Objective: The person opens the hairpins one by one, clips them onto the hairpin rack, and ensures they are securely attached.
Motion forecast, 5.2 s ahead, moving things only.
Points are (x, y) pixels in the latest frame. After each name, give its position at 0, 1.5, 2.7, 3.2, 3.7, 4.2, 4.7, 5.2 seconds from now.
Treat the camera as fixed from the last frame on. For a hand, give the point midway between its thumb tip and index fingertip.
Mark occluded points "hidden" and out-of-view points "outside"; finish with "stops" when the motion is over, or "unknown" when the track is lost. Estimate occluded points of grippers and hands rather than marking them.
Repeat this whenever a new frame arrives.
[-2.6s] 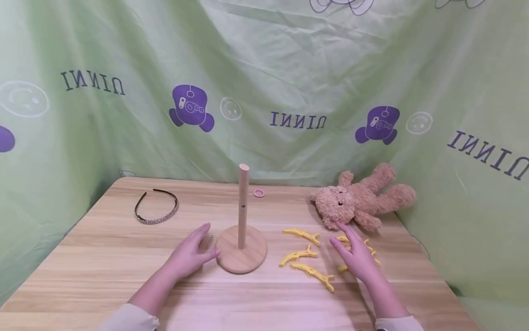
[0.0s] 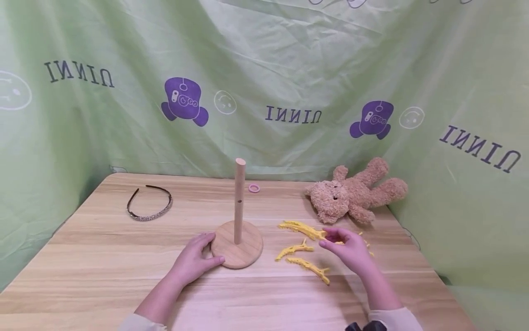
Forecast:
yellow hair clip: (304, 229) (241, 227) stops
right hand: (322, 238) (256, 229) (313, 229) (346, 236) (364, 242) (367, 249) (368, 250) (371, 247)

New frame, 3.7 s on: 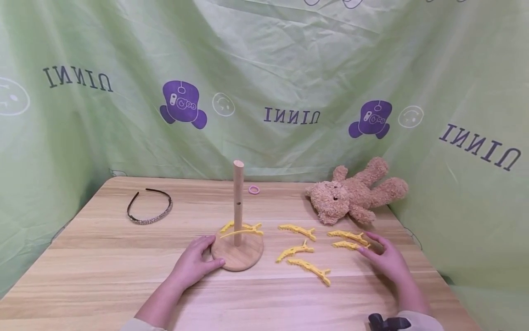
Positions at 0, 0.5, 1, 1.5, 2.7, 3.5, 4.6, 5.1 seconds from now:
yellow hair clip: (350, 246) (350, 246) (352, 245) (353, 242) (291, 216) (242, 218) stops
right hand: (364, 242) (369, 249) (369, 250) (372, 247) (310, 224) (259, 221) stops

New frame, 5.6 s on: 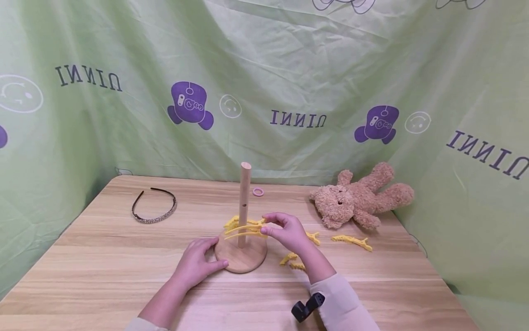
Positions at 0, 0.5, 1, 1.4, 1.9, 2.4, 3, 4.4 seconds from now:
yellow hair clip: (352, 240) (352, 240) (352, 240) (352, 240) (352, 240) (353, 240) (350, 242) (271, 216)
right hand: (262, 225) (266, 223) (305, 229) (342, 233) (362, 240) (367, 244) (365, 249) (290, 222)

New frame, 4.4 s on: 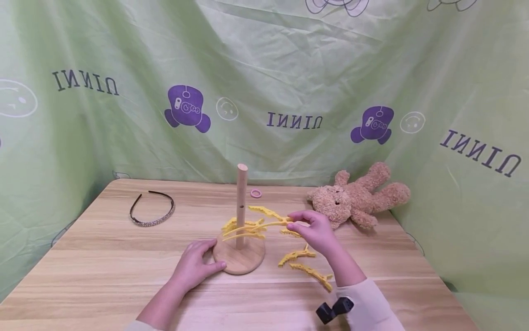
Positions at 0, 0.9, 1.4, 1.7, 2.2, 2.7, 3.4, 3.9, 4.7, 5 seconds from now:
yellow hair clip: (269, 217) (244, 216) (244, 220) stops
yellow hair clip: (312, 272) (312, 272) (312, 272) (312, 272) (312, 272) (312, 272) (312, 272) (313, 266) (279, 213) (262, 208)
right hand: (288, 223) (262, 220) (260, 221) (260, 220) (284, 226) (314, 256) (325, 285) (329, 275) (299, 219) (277, 213)

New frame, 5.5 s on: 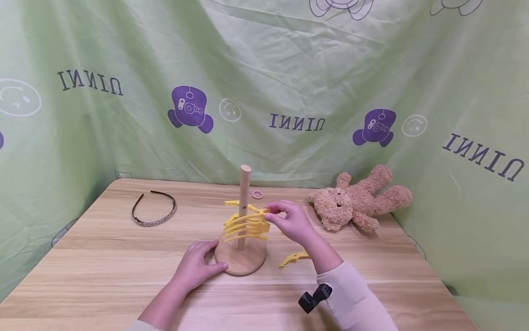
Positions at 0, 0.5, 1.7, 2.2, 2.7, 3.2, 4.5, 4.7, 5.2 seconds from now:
yellow hair clip: (297, 257) (297, 257) (297, 257) (297, 257) (297, 256) (297, 257) (307, 224) (303, 215) (277, 205)
right hand: (265, 214) (264, 214) (276, 216) (300, 233) (307, 249) (310, 257) (326, 230) (323, 223) (296, 211)

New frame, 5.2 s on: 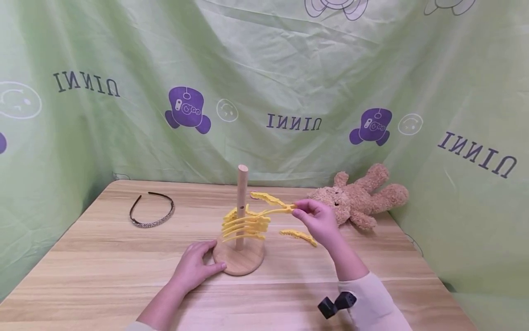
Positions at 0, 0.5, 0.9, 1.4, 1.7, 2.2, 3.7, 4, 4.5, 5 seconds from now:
yellow hair clip: (274, 205) (249, 205) (245, 207) stops
yellow hair clip: (299, 234) (299, 234) (299, 234) (299, 234) (299, 234) (299, 234) (298, 234) (299, 234) (299, 224) (293, 199)
right hand: (293, 210) (268, 208) (264, 210) (264, 210) (265, 210) (270, 209) (313, 238) (313, 240) (315, 230) (312, 210)

